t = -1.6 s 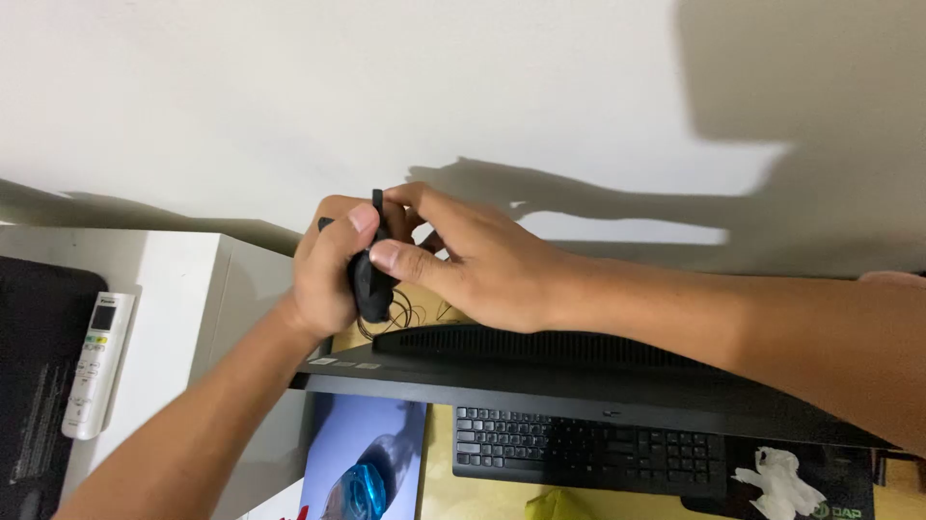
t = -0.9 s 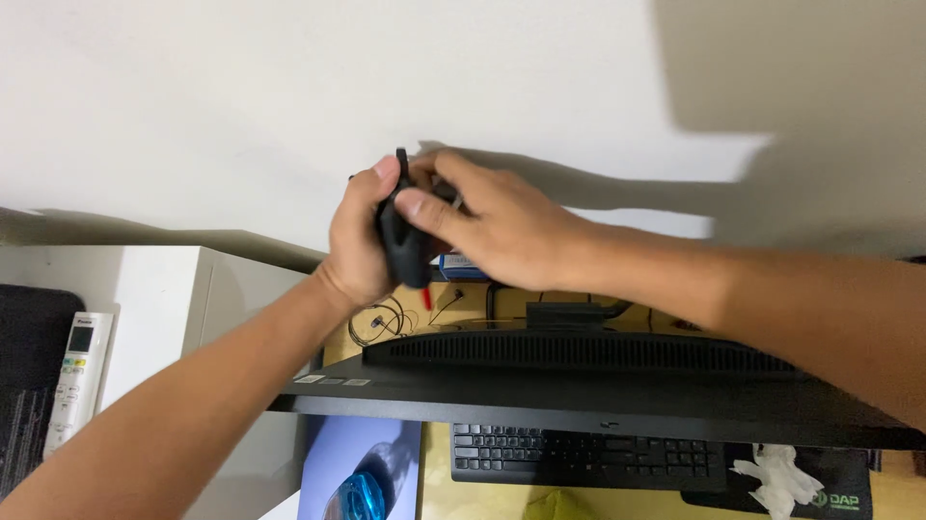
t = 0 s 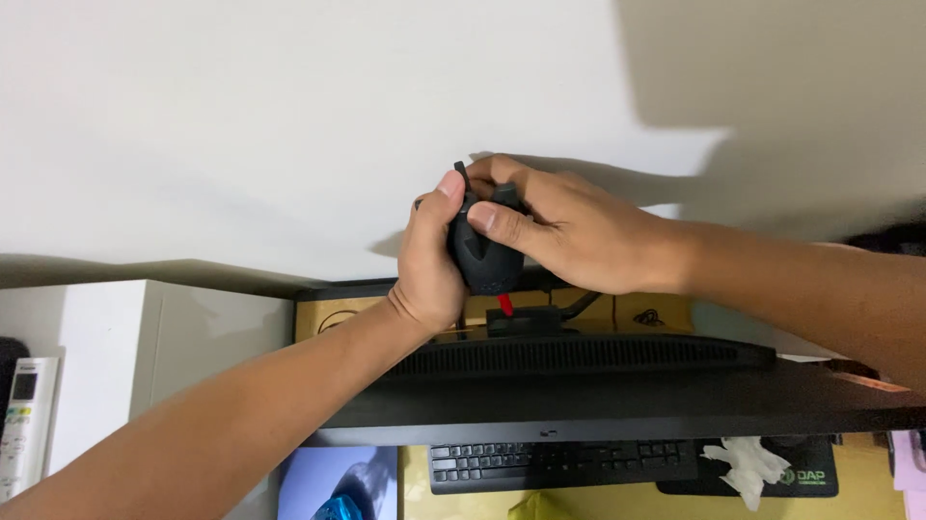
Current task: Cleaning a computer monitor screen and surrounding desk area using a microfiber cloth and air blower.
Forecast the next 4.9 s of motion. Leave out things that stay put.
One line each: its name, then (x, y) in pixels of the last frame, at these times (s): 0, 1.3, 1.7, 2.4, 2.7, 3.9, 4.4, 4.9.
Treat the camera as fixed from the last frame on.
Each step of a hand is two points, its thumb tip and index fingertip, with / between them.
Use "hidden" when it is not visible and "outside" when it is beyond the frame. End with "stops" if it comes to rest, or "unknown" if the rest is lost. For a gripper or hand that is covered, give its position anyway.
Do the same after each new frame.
black air blower with red nozzle: (488, 248) (559, 239) (559, 235) (771, 229) (865, 225) hidden outside outside
yellow and grey microfiber cloth: (538, 508) (538, 508) (538, 508) (538, 508) (538, 508) outside outside outside
left hand: (448, 176)/(490, 213) (449, 356)/(440, 290) (468, 366)/(448, 290) (449, 388)/(429, 309) (443, 392)/(425, 321) outside outside outside
right hand: (475, 210)/(460, 186) (528, 288)/(523, 231) (544, 257)/(541, 240) (753, 247)/(727, 221) (862, 221)/(868, 226) unknown

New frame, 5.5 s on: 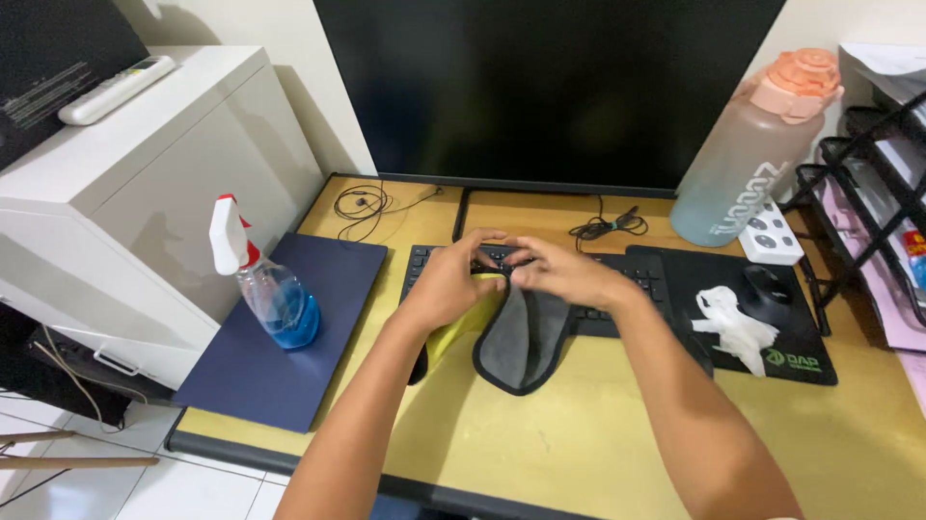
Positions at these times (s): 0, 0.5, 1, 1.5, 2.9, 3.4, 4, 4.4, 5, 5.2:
yellow and grey microfiber cloth: (499, 325) (496, 285) (499, 243) (594, 222) outside (363, 12) (610, 1) outside outside outside
left hand: (498, 285)/(500, 235) (496, 265)/(489, 253) (481, 199)/(498, 200) (486, 193)/(499, 182) (354, 114)/(333, 79) (359, 120)/(332, 81) (367, 125)/(336, 80) stops
right hand: (514, 281)/(508, 250) (543, 232)/(534, 222) (531, 217)/(541, 173) (615, 188)/(626, 177) (468, 15)/outside (320, 2)/outside outside outside outside outside

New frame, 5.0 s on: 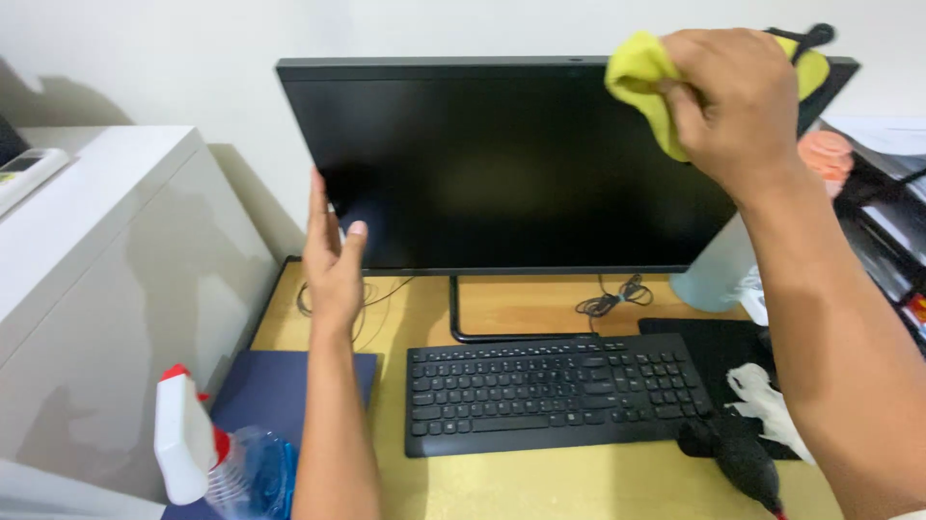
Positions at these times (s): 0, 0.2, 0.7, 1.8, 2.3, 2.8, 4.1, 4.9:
yellow and grey microfiber cloth: (694, 87) (545, 80) (365, 78) (328, 107) (388, 244) (452, 264) (458, 117) (727, 131)
left hand: (360, 228)/(314, 173) (360, 228)/(312, 173) (282, 220)/(298, 174) (226, 231)/(278, 171) (215, 226)/(277, 164) (290, 270)/(327, 225) (285, 270)/(339, 227) (313, 262)/(335, 229)
right hand: (669, 86)/(665, 62) (517, 81)/(503, 56) (351, 150)/(300, 108) (321, 133)/(287, 73) (368, 277)/(348, 248) (441, 296)/(414, 269) (449, 159)/(435, 90) (694, 166)/(722, 117)

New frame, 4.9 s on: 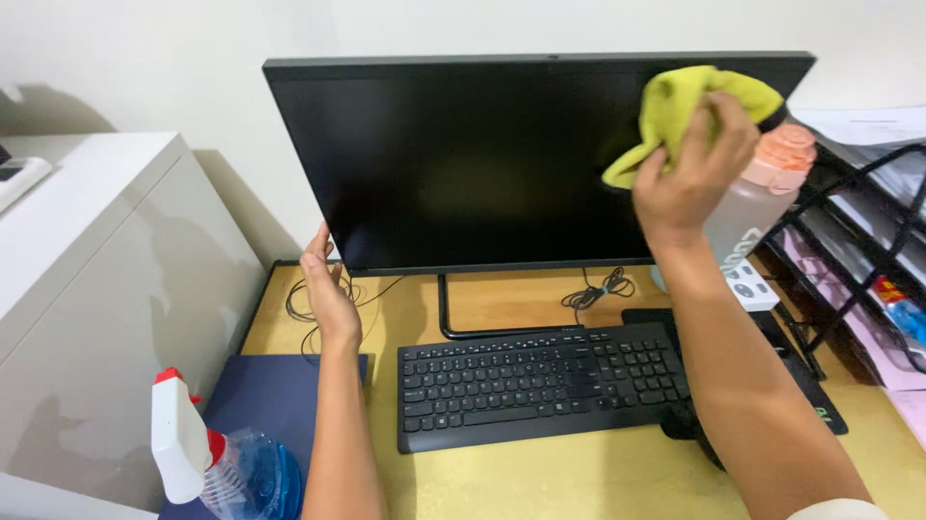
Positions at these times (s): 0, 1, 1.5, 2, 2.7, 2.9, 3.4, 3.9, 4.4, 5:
yellow and grey microfiber cloth: (692, 118) (681, 124) (694, 128) (684, 200) (657, 258) (644, 280) (544, 281) (645, 250) (737, 128) (704, 177)
left hand: (304, 257)/(324, 226) (323, 257)/(321, 230) (325, 255)/(322, 230) (321, 255)/(318, 231) (319, 255)/(320, 230) stops
right hand: (663, 153)/(686, 105) (657, 157)/(677, 106) (675, 159)/(692, 124) (681, 210)/(722, 172) (666, 255)/(693, 235) (657, 269)/(674, 262) (545, 296)/(540, 268) (657, 241)/(669, 241) (729, 133)/(769, 108) (736, 159)/(771, 139)

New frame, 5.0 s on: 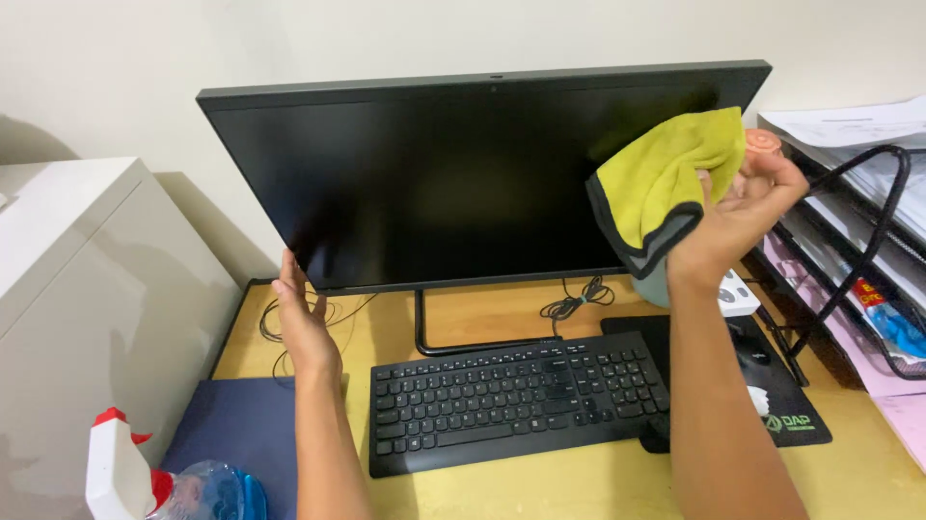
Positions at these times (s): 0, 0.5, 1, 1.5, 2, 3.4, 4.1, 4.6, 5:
yellow and grey microfiber cloth: (666, 185) (695, 145) (527, 149) (580, 134) (569, 166) (391, 135) (360, 276) (300, 164) (352, 232)
left hand: (275, 280)/(286, 250) (273, 282)/(287, 250) (274, 279)/(290, 248) (276, 277)/(287, 248) (276, 278)/(289, 248) (257, 282)/(285, 253) (222, 298)/(246, 265) (244, 290)/(290, 258) (241, 290)/(290, 258)
right hand: (696, 166)/(730, 145) (661, 167)/(711, 138) (513, 167)/(525, 117) (573, 150)/(583, 103) (555, 181)/(564, 141) (390, 153)/(352, 105) (349, 315)/(321, 287) (288, 209)/(254, 170) (339, 263)/(310, 236)

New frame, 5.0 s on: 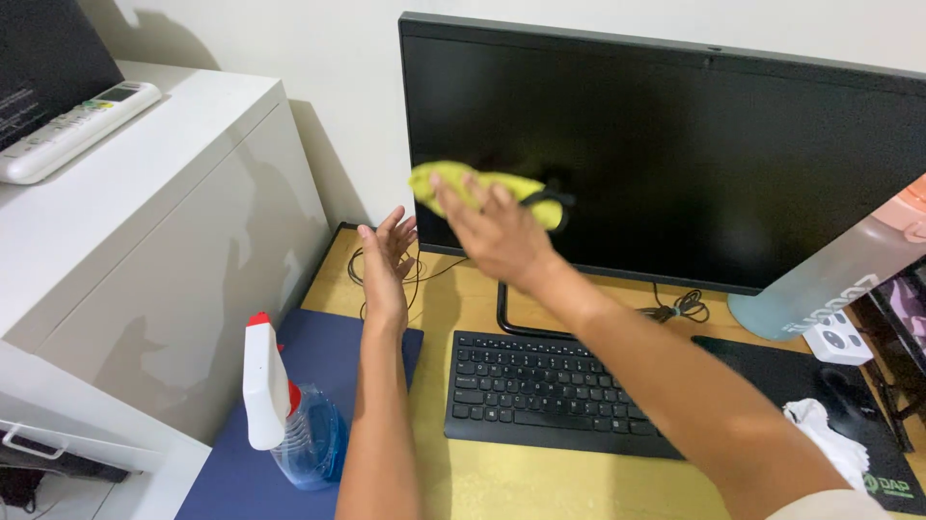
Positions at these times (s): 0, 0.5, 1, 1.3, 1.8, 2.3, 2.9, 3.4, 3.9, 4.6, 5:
yellow and grey microfiber cloth: (488, 195) (524, 199) (539, 100) (514, 230) (540, 145) (543, 197) (555, 173) (562, 210) (606, 138) (582, 256) (670, 107)
left hand: (362, 228)/(402, 207) (364, 228)/(405, 208) (365, 228)/(412, 210) (365, 225)/(412, 208) (367, 225)/(413, 210) (368, 225)/(412, 209) (369, 226)/(413, 211) (371, 225)/(414, 208) (371, 225)/(414, 211) (396, 225)/(404, 196) (394, 223)/(406, 195)
right hand: (466, 223)/(446, 189) (496, 226)/(479, 199) (505, 138)/(484, 97) (496, 254)/(474, 229) (512, 175)/(493, 140) (522, 219)/(501, 189) (532, 198)/(509, 170) (545, 227)/(520, 199) (577, 166)/(556, 134) (559, 286)/(541, 266) (627, 136)/(614, 108)

